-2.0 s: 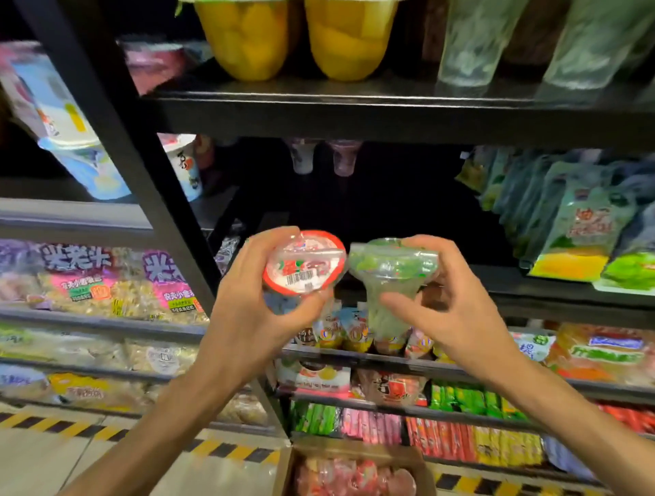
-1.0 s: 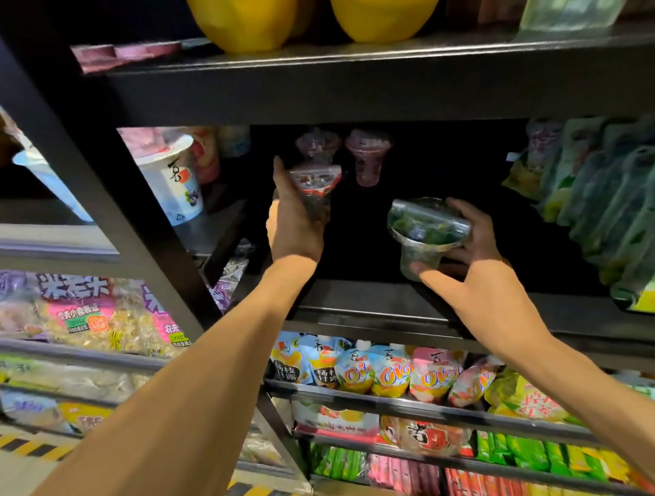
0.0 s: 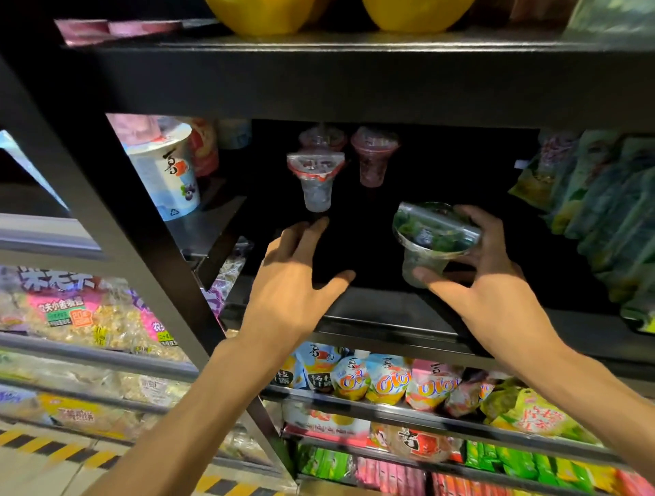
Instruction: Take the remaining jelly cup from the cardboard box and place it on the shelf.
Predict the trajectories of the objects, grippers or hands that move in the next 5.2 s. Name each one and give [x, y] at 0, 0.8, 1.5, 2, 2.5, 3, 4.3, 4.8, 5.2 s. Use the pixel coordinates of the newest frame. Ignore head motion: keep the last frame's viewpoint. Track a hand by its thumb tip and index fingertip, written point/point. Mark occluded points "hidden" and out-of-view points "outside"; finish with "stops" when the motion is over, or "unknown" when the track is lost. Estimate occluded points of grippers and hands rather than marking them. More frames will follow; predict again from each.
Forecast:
green jelly cup: [432, 242] [376, 183] stops
left hand: [348, 268]/[326, 216] [351, 267]/[328, 235] [352, 263]/[328, 231] [364, 328]/[346, 280] outside/[362, 448] outside outside outside outside
right hand: [416, 273]/[461, 208] [366, 206]/[398, 155] [378, 228]/[430, 156] [415, 370]/[451, 269] outside/[443, 440] outside outside outside outside

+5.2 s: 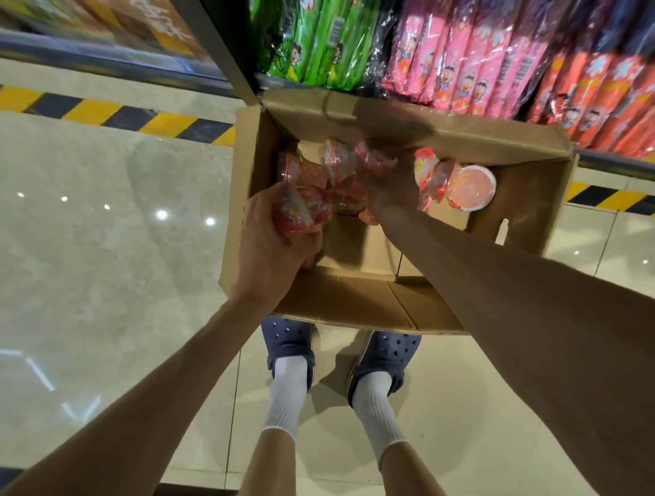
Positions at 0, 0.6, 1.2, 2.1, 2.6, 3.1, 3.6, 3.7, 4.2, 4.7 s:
pink jelly cup with red lid: [301, 212] [296, 190] hidden hidden hidden hidden hidden hidden hidden hidden
pink jelly cup with pink-rimmed lid: [376, 164] [406, 186] hidden hidden hidden hidden hidden hidden hidden hidden
left hand: [321, 233]/[286, 184] [321, 217]/[279, 160] unknown
right hand: [354, 158]/[389, 149] [383, 201]/[415, 158] unknown

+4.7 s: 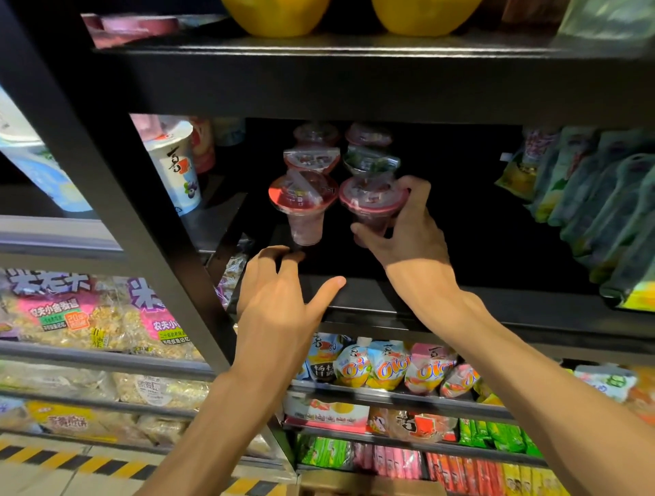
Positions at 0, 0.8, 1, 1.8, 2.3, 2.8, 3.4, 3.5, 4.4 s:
left hand: [337, 276]/[300, 258] [377, 449]/[357, 388] [363, 479]/[349, 426] outside unknown
right hand: [355, 228]/[398, 184] [406, 461]/[430, 372] outside/[412, 418] outside outside outside outside outside outside/[335, 495]

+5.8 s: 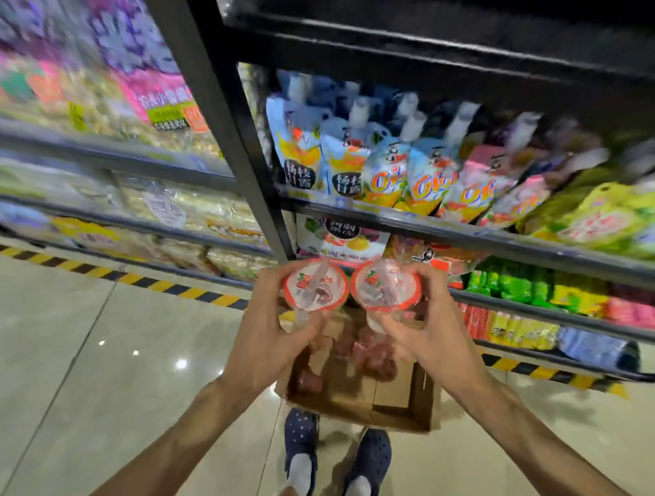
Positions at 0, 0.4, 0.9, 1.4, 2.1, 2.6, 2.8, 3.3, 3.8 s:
clear jelly cup with red-rimmed white lid: [314, 291] [313, 198] outside outside outside outside outside outside hidden
clear jelly cup with red-rimmed white lid: [385, 291] [461, 215] outside outside outside outside outside outside hidden
left hand: [327, 313]/[305, 267] [335, 234]/[296, 143] outside outside outside outside outside [388, 232]/[345, 101] [371, 364]/[364, 312]
right hand: [371, 318]/[401, 271] [450, 259]/[506, 169] outside outside outside outside outside [470, 265]/[558, 115] [432, 392]/[467, 321]

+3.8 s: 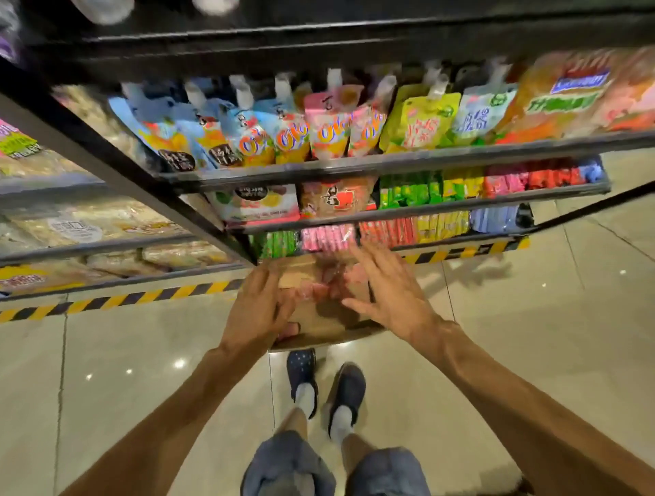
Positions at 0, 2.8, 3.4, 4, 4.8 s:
pink jelly cup with red lid: hidden [305, 305] [309, 297] [322, 275] [326, 163]
pink jelly cup with pink-rimmed lid: hidden [335, 292] [341, 291] [361, 274] [425, 159]
left hand: [296, 295]/[281, 259] [310, 314]/[302, 295] [319, 306]/[304, 288] [338, 288]/[314, 262] [362, 189]/[318, 134]
right hand: [343, 298]/[354, 238] [331, 300]/[338, 280] [335, 299]/[346, 282] [350, 289]/[368, 262] [411, 185]/[445, 128]

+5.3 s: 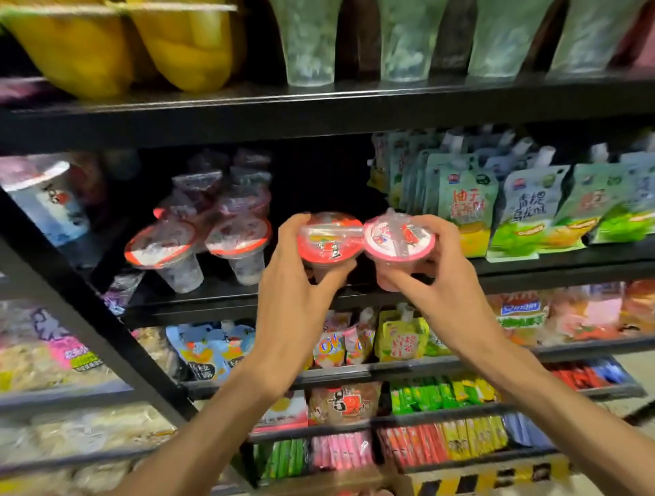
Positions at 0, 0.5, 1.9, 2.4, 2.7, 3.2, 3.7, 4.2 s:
pink jelly cup with red lid: [330, 244] [326, 214] [302, 164] stops
pink jelly cup with pink-rimmed lid: [397, 246] [384, 214] [380, 212] [378, 210] [356, 190] [339, 167] stops
left hand: [354, 263]/[317, 219] [327, 235]/[299, 185] [307, 187]/[273, 146] [341, 253]/[321, 222] [340, 253]/[324, 239] [341, 253]/[327, 240] [339, 252]/[323, 242] [334, 247]/[319, 241]
right hand: [381, 271]/[409, 225] [376, 234]/[395, 238] [373, 237]/[399, 245] [366, 229]/[388, 219] [348, 212]/[371, 174] [335, 182]/[355, 147] [331, 179]/[365, 137] [340, 215]/[363, 165]

